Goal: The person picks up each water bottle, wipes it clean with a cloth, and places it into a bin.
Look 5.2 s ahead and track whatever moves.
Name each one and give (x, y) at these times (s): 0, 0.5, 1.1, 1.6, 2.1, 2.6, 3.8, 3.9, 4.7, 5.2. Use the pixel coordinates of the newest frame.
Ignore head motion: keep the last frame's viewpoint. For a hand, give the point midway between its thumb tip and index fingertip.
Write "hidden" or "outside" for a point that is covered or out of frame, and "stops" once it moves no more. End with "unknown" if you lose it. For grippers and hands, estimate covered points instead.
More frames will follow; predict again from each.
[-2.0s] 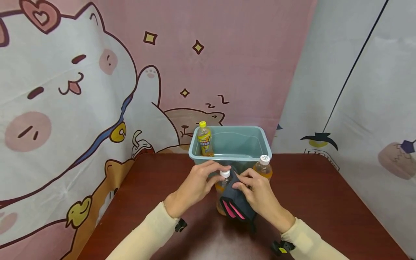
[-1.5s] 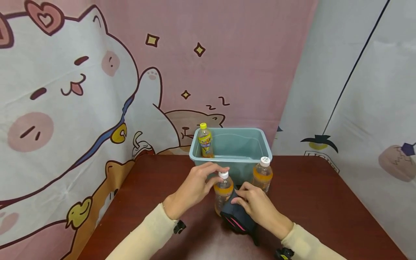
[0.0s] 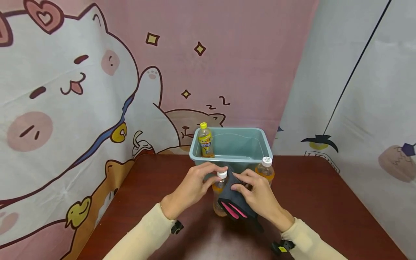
dark gray and pink cloth: (236, 199) (231, 197) (231, 197) (232, 198) (237, 214) (236, 219) (230, 198) stops
left hand: (229, 176) (229, 176) (229, 176) (229, 176) (229, 175) (224, 175) stops
right hand: (236, 181) (232, 178) (232, 179) (235, 183) (236, 199) (232, 206) (232, 183) (231, 181) (228, 177) (228, 178)

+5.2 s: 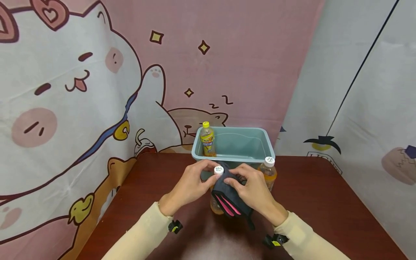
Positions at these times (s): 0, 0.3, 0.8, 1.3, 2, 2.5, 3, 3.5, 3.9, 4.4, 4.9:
dark gray and pink cloth: (230, 196) (235, 193) (238, 192) (236, 198) (239, 215) (241, 219) (238, 209) (236, 197) (234, 196) (237, 200) (240, 211)
right hand: (231, 177) (234, 176) (237, 175) (234, 181) (235, 203) (235, 205) (235, 193) (233, 180) (232, 179) (235, 186) (235, 197)

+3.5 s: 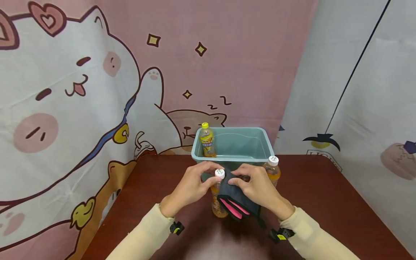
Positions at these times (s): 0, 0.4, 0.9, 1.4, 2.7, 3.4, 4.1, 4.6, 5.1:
dark gray and pink cloth: (237, 197) (234, 196) (238, 200) (240, 211) (241, 215) (239, 206) (234, 198) (233, 198) (239, 207)
right hand: (232, 180) (232, 179) (235, 185) (236, 197) (236, 200) (235, 190) (231, 178) (231, 179) (235, 190)

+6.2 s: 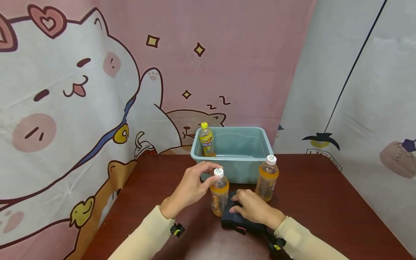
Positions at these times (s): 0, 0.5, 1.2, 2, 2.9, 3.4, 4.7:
dark gray and pink cloth: (239, 217) (239, 216) (237, 204) (231, 198) (242, 198) (243, 200) (237, 212)
right hand: (234, 207) (233, 203) (234, 187) (230, 178) (245, 179) (244, 181) (234, 196)

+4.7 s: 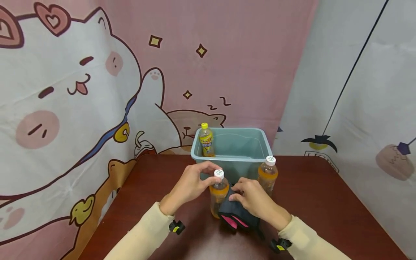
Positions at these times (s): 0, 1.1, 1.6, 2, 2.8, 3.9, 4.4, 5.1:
dark gray and pink cloth: (237, 212) (237, 218) (236, 211) (236, 203) (231, 199) (240, 216) (240, 216) (237, 207)
right hand: (234, 196) (233, 205) (233, 195) (232, 185) (230, 180) (234, 203) (233, 206) (234, 193)

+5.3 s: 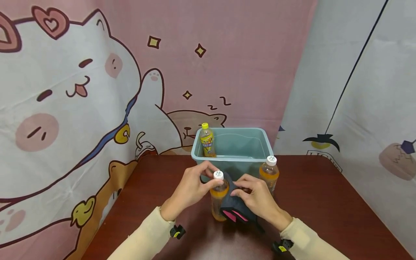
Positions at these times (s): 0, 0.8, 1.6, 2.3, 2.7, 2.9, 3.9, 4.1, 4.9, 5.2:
dark gray and pink cloth: (237, 204) (235, 199) (236, 210) (238, 215) (238, 214) (238, 214) (234, 206) (233, 202) (230, 200) (228, 202)
right hand: (235, 189) (230, 182) (233, 197) (233, 207) (234, 206) (233, 206) (232, 193) (232, 187) (229, 184) (225, 186)

